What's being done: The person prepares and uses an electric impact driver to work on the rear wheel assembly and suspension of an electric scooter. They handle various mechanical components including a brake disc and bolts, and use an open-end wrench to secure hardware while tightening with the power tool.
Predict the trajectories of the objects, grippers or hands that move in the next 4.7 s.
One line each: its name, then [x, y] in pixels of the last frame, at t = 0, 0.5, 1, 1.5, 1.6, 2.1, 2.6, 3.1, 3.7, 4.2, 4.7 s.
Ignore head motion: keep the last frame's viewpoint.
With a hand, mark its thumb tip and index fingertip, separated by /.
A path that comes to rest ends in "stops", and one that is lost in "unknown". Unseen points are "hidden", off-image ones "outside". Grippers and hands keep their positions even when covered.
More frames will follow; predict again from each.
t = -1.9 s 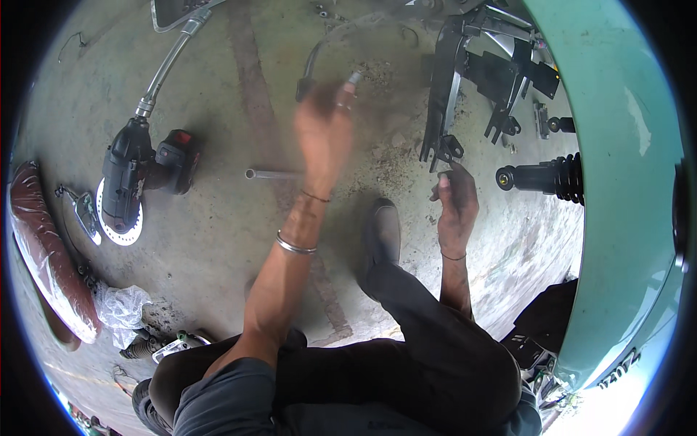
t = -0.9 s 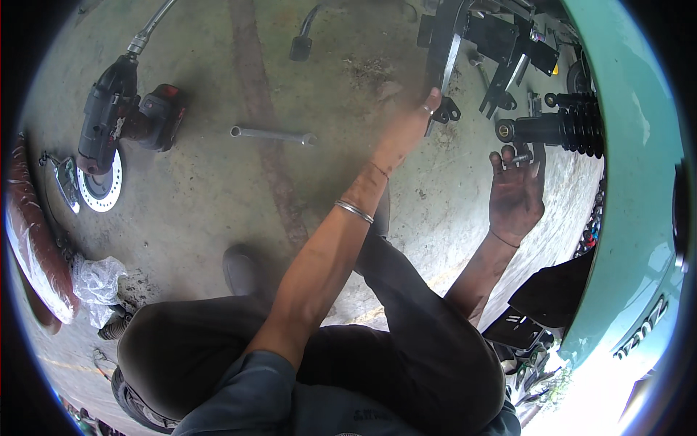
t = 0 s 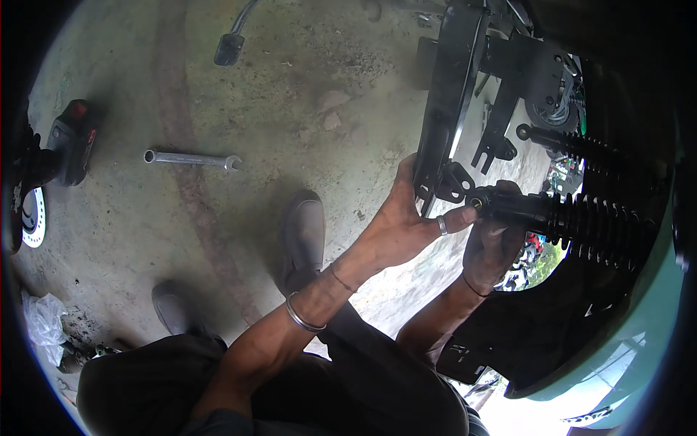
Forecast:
silver bolt: hidden hidden hidden hidden hidden hidden hidden [487, 249] [476, 216] [468, 207] [465, 209]
black metal swingarm: [453, 93] [452, 91] [461, 92] [459, 88] [467, 94] [463, 85] [458, 82] stops
black coil shock absorber: [561, 218] [563, 213] [567, 211] [564, 197] [567, 201] [563, 201] [558, 209] stops
black coil shock absorber: [573, 145] [570, 141] [578, 150] [573, 162] [577, 164] [572, 162] [563, 154] [567, 158] stops
left hand: [478, 219]/[433, 158] [475, 211]/[430, 163] [483, 208]/[447, 174] [481, 203]/[446, 171] [490, 209]/[455, 176] [485, 162]/[459, 180] [486, 179]/[455, 177] [486, 179]/[457, 178] [492, 181]/[479, 194] [496, 183]/[479, 190] [490, 181]/[482, 187]
right hand: [507, 224]/[503, 184] [533, 138]/[529, 136] [532, 144]/[544, 133] [529, 150]/[524, 155] [533, 153]/[526, 159] [516, 155]/[530, 146] [522, 168]/[527, 160] [483, 256]/[503, 254] [456, 227]/[471, 229] [441, 217]/[460, 203] [442, 220]/[486, 212]

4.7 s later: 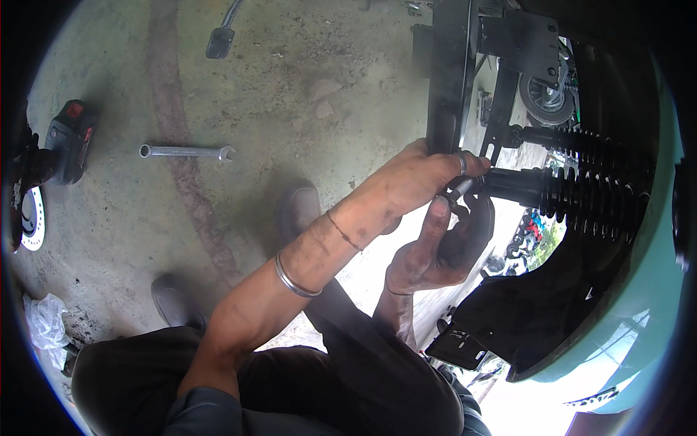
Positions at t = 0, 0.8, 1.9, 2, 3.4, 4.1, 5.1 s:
black coil shock absorber: [552, 192] [553, 190] [553, 192] [552, 193] [535, 184] [536, 188] [522, 177]
left hand: [482, 163]/[476, 170] [466, 158]/[467, 173] [447, 178]/[436, 149] [447, 182]/[435, 147] [442, 182]/[439, 146] [440, 184]/[438, 146] [447, 187]/[443, 175]
right hand: [435, 202]/[480, 195] [440, 189]/[462, 194] [450, 196]/[478, 199] [451, 198]/[478, 200] [504, 189]/[524, 166] [545, 192]/[519, 138] [477, 187]/[469, 158]

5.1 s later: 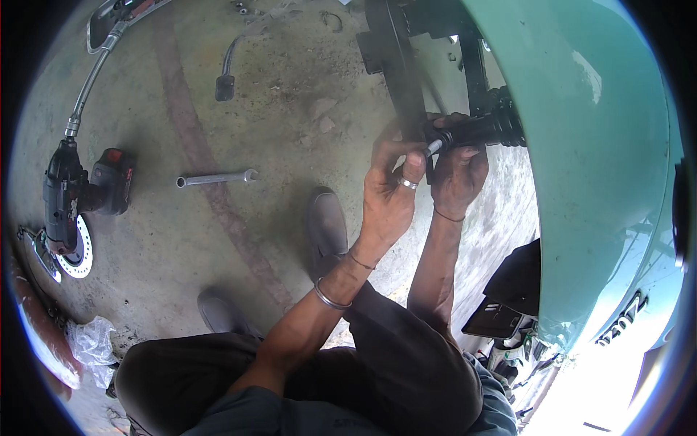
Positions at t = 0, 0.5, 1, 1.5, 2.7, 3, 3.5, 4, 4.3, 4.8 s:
silver bolt: [432, 147] [430, 143] [429, 147] [431, 145] [429, 146] [430, 146] [435, 162] [436, 156] [432, 154] [429, 147]
black coil shock absorber: [497, 128] [494, 124] [493, 124] [497, 124] [495, 125] [496, 123] [500, 122] [513, 118] stops
black coil shock absorber: [499, 97] [499, 97] [499, 97] [499, 97] [499, 97] [499, 97] [499, 97] [499, 97] [531, 74] [545, 85]
left hand: [418, 151]/[421, 146] [414, 142]/[420, 149] [417, 145]/[422, 149] [419, 148]/[423, 145] [408, 142]/[425, 146] [406, 142]/[424, 145] [411, 146]/[426, 150] [415, 146]/[431, 152] [411, 142]/[428, 151] [402, 139]/[422, 146]
right hand: [460, 150]/[453, 130] [478, 153]/[456, 114] [504, 152]/[466, 110] [502, 148]/[468, 100] [482, 151]/[466, 100] [481, 150]/[466, 104] [474, 154]/[473, 113] [512, 120]/[514, 114] [506, 76]/[507, 84] [511, 87]/[509, 90]

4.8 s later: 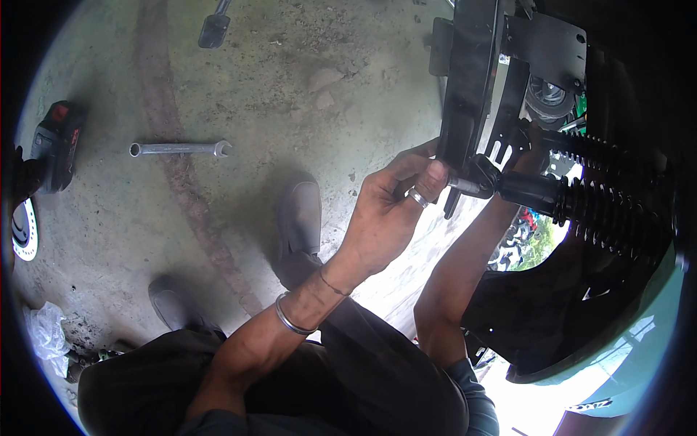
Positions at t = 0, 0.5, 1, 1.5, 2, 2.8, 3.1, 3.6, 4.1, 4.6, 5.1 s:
silver bolt: [463, 184] [473, 188] [465, 184] [468, 183] [475, 193] [485, 188] hidden hidden hidden hidden hidden
black metal swingarm: [473, 65] [480, 75] [467, 78] [463, 79] [464, 85] [464, 85] [465, 77] [465, 68] stops
left hand: [440, 170]/[449, 175] [450, 179]/[452, 179] [448, 177]/[455, 177] [452, 180]/[458, 179] [458, 191]/[464, 185] [476, 197]/[458, 163] [488, 193]/[455, 142] [484, 188]/[454, 140] [484, 192]/[456, 140] [487, 193]/[454, 136] [482, 199]/[451, 145]
right hand: [534, 124]/[528, 124] [518, 128]/[527, 120] [503, 212]/[523, 160] [490, 200]/[513, 156] [490, 199]/[511, 159] [489, 199]/[515, 154] [490, 201]/[513, 155] [569, 226]/[574, 160] [558, 173]/[542, 162] [554, 169]/[546, 161] [551, 188]/[576, 151]

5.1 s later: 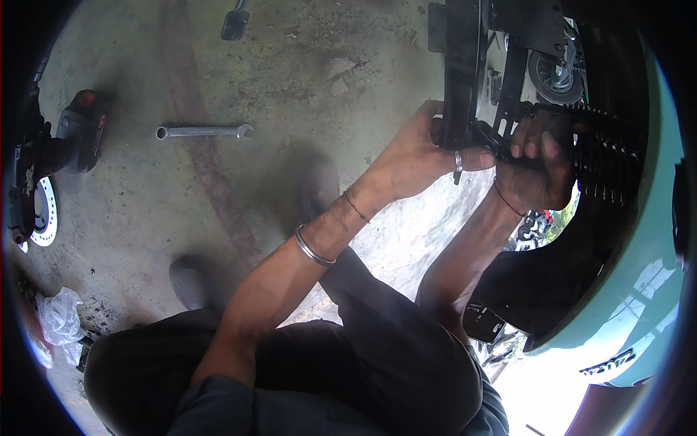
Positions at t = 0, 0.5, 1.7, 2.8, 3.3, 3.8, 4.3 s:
silver bolt: hidden hidden hidden [474, 144] [485, 155] [473, 152] [484, 151]
black coil shock absorber: [573, 161] [569, 152] [552, 161] [556, 156] stops
left hand: [489, 162]/[459, 119] [489, 158]/[460, 117] [488, 144]/[457, 153] [477, 149]/[446, 101] [484, 166]/[454, 105] [477, 156]/[452, 107] [485, 156]/[454, 117]
right hand: [551, 146]/[571, 111] [552, 141]/[559, 113] [565, 129]/[570, 120] [506, 153]/[486, 131] [503, 163]/[485, 139] [498, 162]/[487, 135] [510, 170]/[495, 136]

